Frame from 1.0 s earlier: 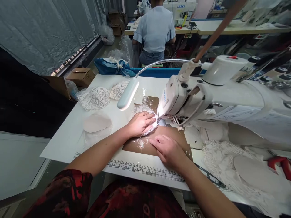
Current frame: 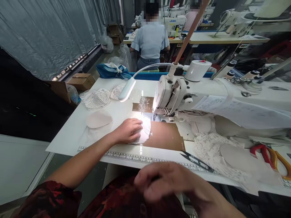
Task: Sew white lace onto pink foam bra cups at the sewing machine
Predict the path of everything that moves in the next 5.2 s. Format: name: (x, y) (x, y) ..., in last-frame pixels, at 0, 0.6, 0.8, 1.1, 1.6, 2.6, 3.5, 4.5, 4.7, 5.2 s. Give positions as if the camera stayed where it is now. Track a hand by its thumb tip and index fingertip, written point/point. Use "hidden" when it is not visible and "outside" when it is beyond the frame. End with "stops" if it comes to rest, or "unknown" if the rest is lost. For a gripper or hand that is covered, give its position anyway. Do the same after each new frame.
pink foam bra cup with white lace: (139, 128) (145, 139) (145, 138) (143, 133) (140, 129) stops
left hand: (140, 134)/(144, 129) (150, 131)/(154, 124) (149, 130)/(154, 123) (149, 127)/(154, 120) (150, 130)/(147, 131) (147, 127)/(146, 130) (147, 127)/(146, 130) (149, 133)/(152, 132) (149, 136)/(156, 135) (148, 134)/(154, 134)
right hand: outside/(150, 197) (160, 131)/(154, 128) (160, 129)/(154, 126) (160, 129)/(154, 124) (165, 131)/(159, 128) (160, 134)/(161, 140) (163, 132)/(162, 136) (164, 143)/(154, 138) stops

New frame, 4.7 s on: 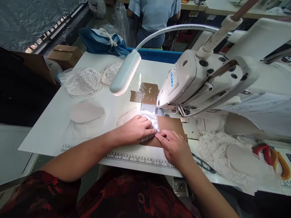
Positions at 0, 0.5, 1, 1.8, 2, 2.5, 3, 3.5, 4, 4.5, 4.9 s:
pink foam bra cup with white lace: (139, 125) (138, 126) (138, 125) (137, 125) (138, 124) (138, 112) (138, 107) (137, 107) (140, 121) (140, 121) (140, 117)
left hand: (150, 134)/(157, 132) (148, 132)/(155, 131) (149, 132)/(156, 128) (148, 130)/(156, 123) (148, 128)/(156, 122) (146, 116)/(154, 112) (147, 115)/(155, 113) (147, 113)/(152, 110) (150, 120)/(150, 118) (150, 125)/(155, 118) (151, 122)/(155, 116)
right hand: (166, 141)/(155, 134) (165, 140)/(155, 134) (165, 137)/(156, 131) (165, 136)/(157, 131) (165, 135)/(157, 132) (162, 127)/(155, 122) (162, 124)/(155, 116) (162, 123)/(155, 117) (165, 123)/(158, 119) (164, 125)/(155, 118) (163, 124)/(155, 116)

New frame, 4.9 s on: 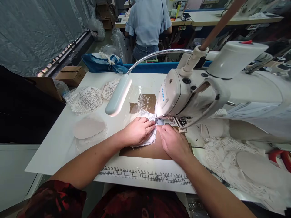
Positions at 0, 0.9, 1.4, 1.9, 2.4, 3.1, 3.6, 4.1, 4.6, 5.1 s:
pink foam bra cup with white lace: (140, 128) (142, 121) stops
left hand: (152, 132)/(156, 127) (152, 127)/(156, 123) (151, 134)/(154, 130) (150, 132)/(150, 131) (150, 136)/(155, 133) (152, 134)/(156, 128) (151, 138)/(153, 136) (152, 139)/(153, 138) (153, 136)/(154, 135) (153, 133)/(157, 127)
right hand: (164, 134)/(156, 126) (164, 134)/(155, 126) (165, 133)/(157, 128) (164, 137)/(151, 132) (165, 139)/(156, 136) (166, 133)/(157, 126) (164, 140)/(153, 136) (164, 137)/(155, 131) (161, 137)/(154, 137) (164, 136)/(156, 135)

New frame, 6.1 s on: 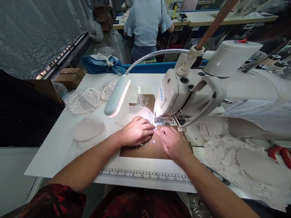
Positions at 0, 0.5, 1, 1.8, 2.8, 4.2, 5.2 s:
pink foam bra cup with white lace: (140, 122) (139, 118) (136, 113) (131, 108) stops
pink foam bra cup with white lace: (89, 131) (89, 131) (89, 131) (142, 160) (153, 142) (142, 138) (140, 133)
left hand: (152, 136)/(156, 134) (150, 128)/(153, 124) (142, 120)/(144, 115) (141, 150)/(142, 143) (148, 128)/(151, 127) (154, 144)/(156, 132) (150, 135)/(154, 127)
right hand: (164, 135)/(155, 131) (163, 133)/(154, 127) (161, 134)/(155, 128) (164, 136)/(159, 135) (160, 136)/(157, 132) (166, 131)/(160, 126) (165, 133)/(155, 126)

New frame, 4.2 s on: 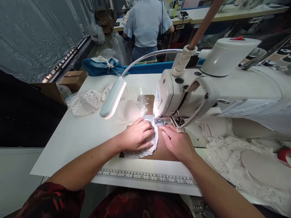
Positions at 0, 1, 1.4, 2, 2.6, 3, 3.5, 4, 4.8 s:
pink foam bra cup with white lace: (141, 139) (139, 134) (140, 133) (141, 131) (142, 127) (141, 125) stops
left hand: (154, 145)/(156, 133) (150, 136)/(154, 128) (151, 136)/(158, 131) (151, 133)/(157, 128) (151, 130)/(156, 124) (149, 127)/(153, 120) (150, 137)/(154, 131) (149, 135)/(155, 130) (151, 135)/(155, 127)
right hand: (166, 132)/(160, 127) (165, 134)/(155, 127) (165, 132)/(158, 126) (163, 133)/(156, 128) (163, 133)/(155, 128) (164, 133)/(154, 127) (164, 133)/(155, 128) (164, 136)/(153, 132) (166, 134)/(156, 127)

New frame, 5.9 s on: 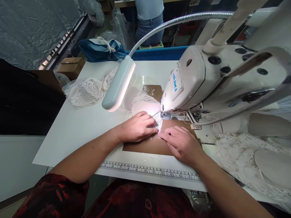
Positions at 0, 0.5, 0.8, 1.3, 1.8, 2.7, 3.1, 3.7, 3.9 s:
pink foam bra cup with white lace: (146, 116) (146, 115) (146, 114) (145, 111) (143, 112) (144, 125) (144, 125) (144, 123) (143, 120)
left hand: (155, 134)/(158, 132) (156, 133)/(160, 129) (155, 127)/(162, 122) (155, 124)/(161, 120) (156, 121)/(160, 115) (156, 135)/(157, 131) (155, 135)/(162, 131) (155, 131)/(162, 125) (153, 129)/(162, 127)
right hand: (169, 138)/(159, 136) (169, 136)/(159, 132) (170, 136)/(160, 133) (171, 130)/(161, 123) (171, 129)/(161, 123) (174, 136)/(165, 132) (170, 140)/(163, 139) (170, 138)/(162, 135) (170, 135)/(161, 130)

